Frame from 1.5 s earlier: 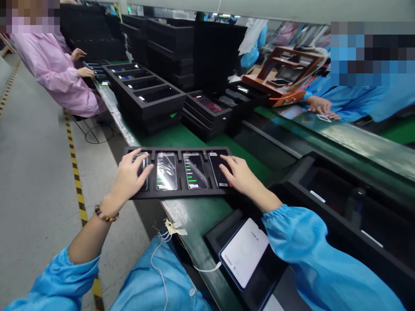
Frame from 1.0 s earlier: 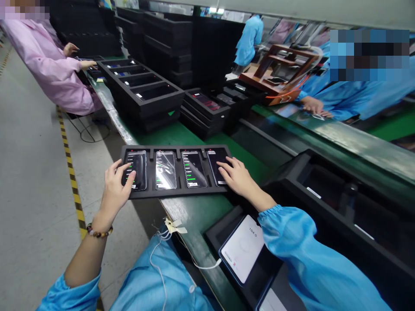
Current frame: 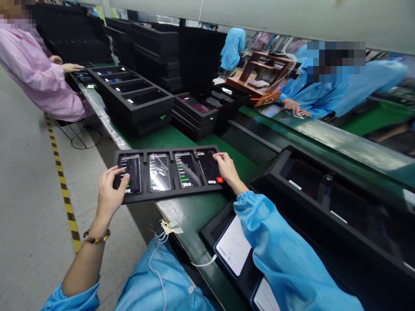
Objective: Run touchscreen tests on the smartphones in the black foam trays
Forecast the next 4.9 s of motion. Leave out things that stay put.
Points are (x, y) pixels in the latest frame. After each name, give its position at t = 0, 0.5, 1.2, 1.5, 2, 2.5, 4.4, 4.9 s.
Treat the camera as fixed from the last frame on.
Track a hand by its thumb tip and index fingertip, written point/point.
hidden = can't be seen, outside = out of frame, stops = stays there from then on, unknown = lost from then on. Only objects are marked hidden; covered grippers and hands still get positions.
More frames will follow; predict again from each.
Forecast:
bunch of white charging cables: (158, 240) (158, 240) (158, 240) (158, 240) (158, 240) (158, 240) (63, 262) (100, 276)
left hand: (127, 174)/(125, 171) (121, 173)/(121, 172) (131, 183)/(131, 175) (122, 185)/(125, 177) (121, 186)/(124, 178) (112, 189)/(110, 183) (23, 192)/(53, 192) (105, 207)/(116, 207)
right hand: (215, 155)/(212, 157) (215, 156)/(212, 157) (192, 182)/(184, 175) (194, 180)/(185, 174) (176, 181)/(166, 175) (180, 176)/(174, 170) unknown

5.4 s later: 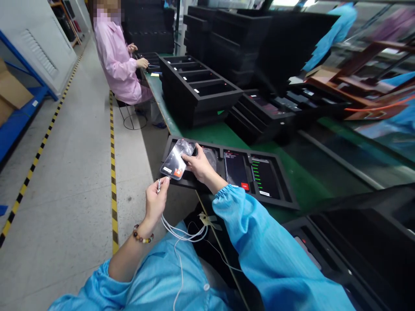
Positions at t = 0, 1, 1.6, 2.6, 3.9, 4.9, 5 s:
bunch of white charging cables: (176, 232) (181, 243) (189, 247) (222, 252) (233, 245) (217, 242) (215, 243)
left hand: (171, 178)/(171, 180) (155, 184)/(158, 185) (207, 190)/(207, 196) (217, 188)/(204, 199) (241, 237)/(235, 229) (222, 247)/(218, 234) (223, 253)/(214, 241)
right hand: (179, 154)/(194, 144) (192, 149)/(198, 145) (202, 151)/(209, 150) (212, 153)/(214, 147) (232, 151)/(238, 151) (230, 150)/(234, 153) (230, 150)/(233, 154)

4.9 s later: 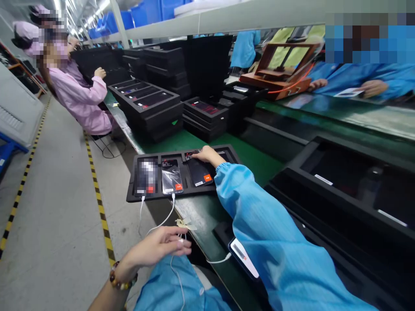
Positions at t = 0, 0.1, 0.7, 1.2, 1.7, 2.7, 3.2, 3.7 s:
smartphone with dark test screen: (198, 168) (198, 168) (199, 164) (203, 172) (209, 174) (205, 176) (203, 177) (198, 167)
bunch of white charging cables: (165, 242) (167, 244) (169, 251) (170, 265) (175, 276) (183, 262) (186, 259) (202, 254)
left hand: (187, 245)/(192, 235) (189, 251)/(192, 244) (191, 228)/(198, 219) (201, 224)/(206, 223) (205, 259)/(210, 242) (211, 208)/(208, 205) (210, 206)/(204, 206) (212, 185)/(211, 184)
right hand: (191, 154)/(197, 155) (190, 154)/(195, 156) (197, 153)/(197, 151) (207, 159)/(210, 154) (212, 159)/(216, 155) (208, 162)/(212, 156) (206, 163)/(210, 156) (244, 153)/(246, 155)

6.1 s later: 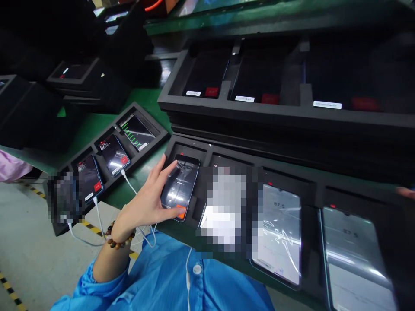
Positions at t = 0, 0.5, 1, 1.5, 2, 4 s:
white earphone cable: (188, 263) (191, 259) (189, 271) (190, 290) (194, 296) (205, 271)
left hand: (185, 210)/(177, 162) (164, 215)/(162, 227) (184, 232)/(181, 252) (201, 242)/(202, 257) (204, 242)/(208, 255) (212, 246)/(212, 246)

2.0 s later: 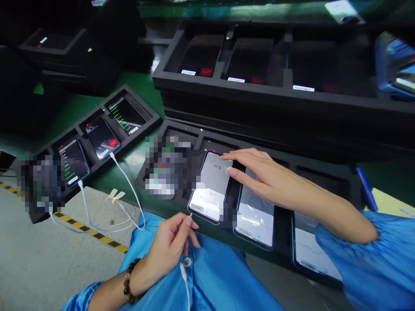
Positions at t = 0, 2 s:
white earphone cable: (184, 263) (195, 240)
left hand: (194, 215)/(196, 230) (201, 217)/(200, 222)
right hand: (227, 171)/(218, 161) (238, 167)/(232, 152)

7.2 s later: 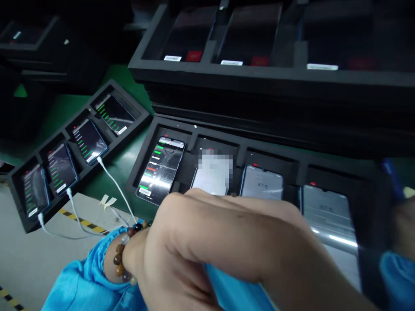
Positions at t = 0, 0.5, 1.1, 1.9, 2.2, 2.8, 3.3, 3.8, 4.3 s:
white earphone cable: (201, 278) (201, 278) (201, 278) (201, 278) (201, 278) (201, 278) (201, 278) (201, 278) (200, 269)

